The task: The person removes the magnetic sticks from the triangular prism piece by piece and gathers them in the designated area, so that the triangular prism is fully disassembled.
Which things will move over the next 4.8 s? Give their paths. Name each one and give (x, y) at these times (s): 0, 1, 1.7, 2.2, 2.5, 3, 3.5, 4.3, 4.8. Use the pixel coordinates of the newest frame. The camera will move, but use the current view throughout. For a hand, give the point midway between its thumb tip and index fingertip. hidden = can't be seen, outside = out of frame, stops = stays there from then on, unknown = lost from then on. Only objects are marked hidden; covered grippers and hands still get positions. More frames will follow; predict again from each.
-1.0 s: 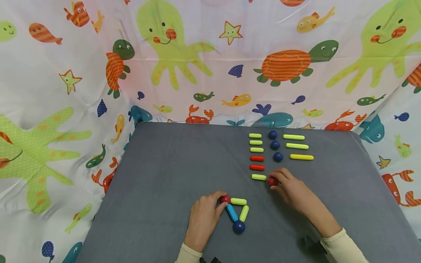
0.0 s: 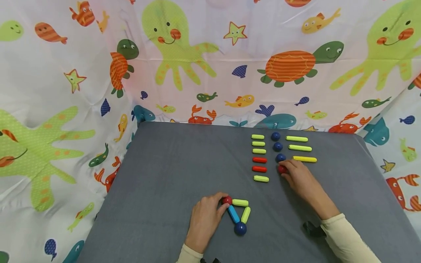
short lime-green magnetic stick: (246, 215) (245, 217) (248, 221) (252, 223) (255, 223) (261, 195) (259, 191) (262, 189) (262, 189)
dark blue magnetic ball: (240, 229) (240, 229) (240, 229) (242, 227) (244, 227) (247, 229) (247, 229) (249, 224) (249, 220)
short lime-green magnetic stick: (240, 202) (240, 202) (240, 202) (239, 201) (237, 201) (234, 203) (232, 206) (230, 204) (228, 203)
red magnetic ball: (227, 201) (227, 201) (227, 201) (226, 201) (225, 203) (223, 210) (222, 214) stops
left hand: (231, 200) (231, 200) (231, 200) (229, 200) (229, 202) (227, 210) (227, 214) stops
right hand: (281, 169) (246, 220) (246, 224) (248, 225) (249, 225) (260, 197) (258, 192) (255, 199) (247, 221)

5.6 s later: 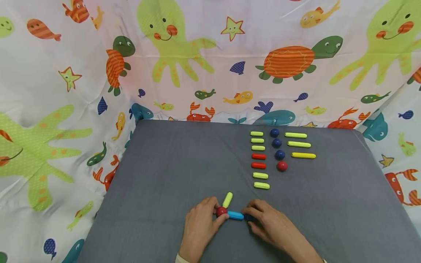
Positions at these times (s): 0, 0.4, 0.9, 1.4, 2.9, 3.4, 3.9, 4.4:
dark blue magnetic ball: (249, 217) (264, 205) (283, 184) (285, 179) stops
short lime-green magnetic stick: (228, 199) (227, 199) (227, 200) (227, 200) (227, 207) (229, 207) (231, 208) (241, 206)
right hand: (246, 217) (262, 204) (280, 184) (284, 179) (226, 208) (227, 208) (230, 209) (238, 206)

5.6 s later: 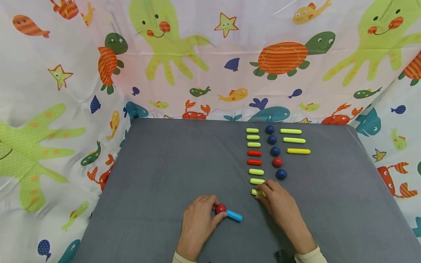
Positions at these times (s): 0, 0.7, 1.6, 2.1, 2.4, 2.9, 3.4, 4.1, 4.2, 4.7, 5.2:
short light-blue magnetic stick: (234, 216) (234, 213) (233, 213) (233, 212) (247, 205) (257, 205) (256, 205) (260, 206) (261, 206) (261, 206) hidden
red magnetic ball: (221, 210) (221, 209) (222, 210) (222, 209) (221, 209) (221, 209) (221, 209) (221, 210) (221, 210) (221, 212) (239, 203)
left hand: (224, 211) (224, 212) (226, 211) (227, 210) (227, 210) (227, 211) (227, 211) (219, 195) (216, 194) stops
right hand: (257, 193) (256, 193) (230, 213) (232, 211) (245, 206) (256, 207) (254, 207) (229, 206) (223, 209) (220, 214) (241, 205)

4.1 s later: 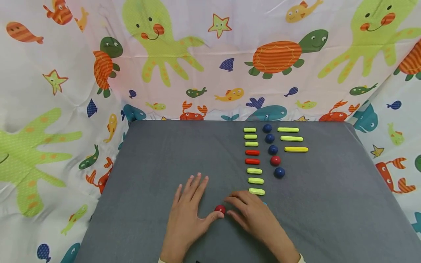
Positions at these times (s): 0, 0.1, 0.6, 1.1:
red magnetic ball: (220, 210) (220, 210) (220, 212) (238, 203)
right hand: (228, 206) (222, 209) (219, 214) (239, 204)

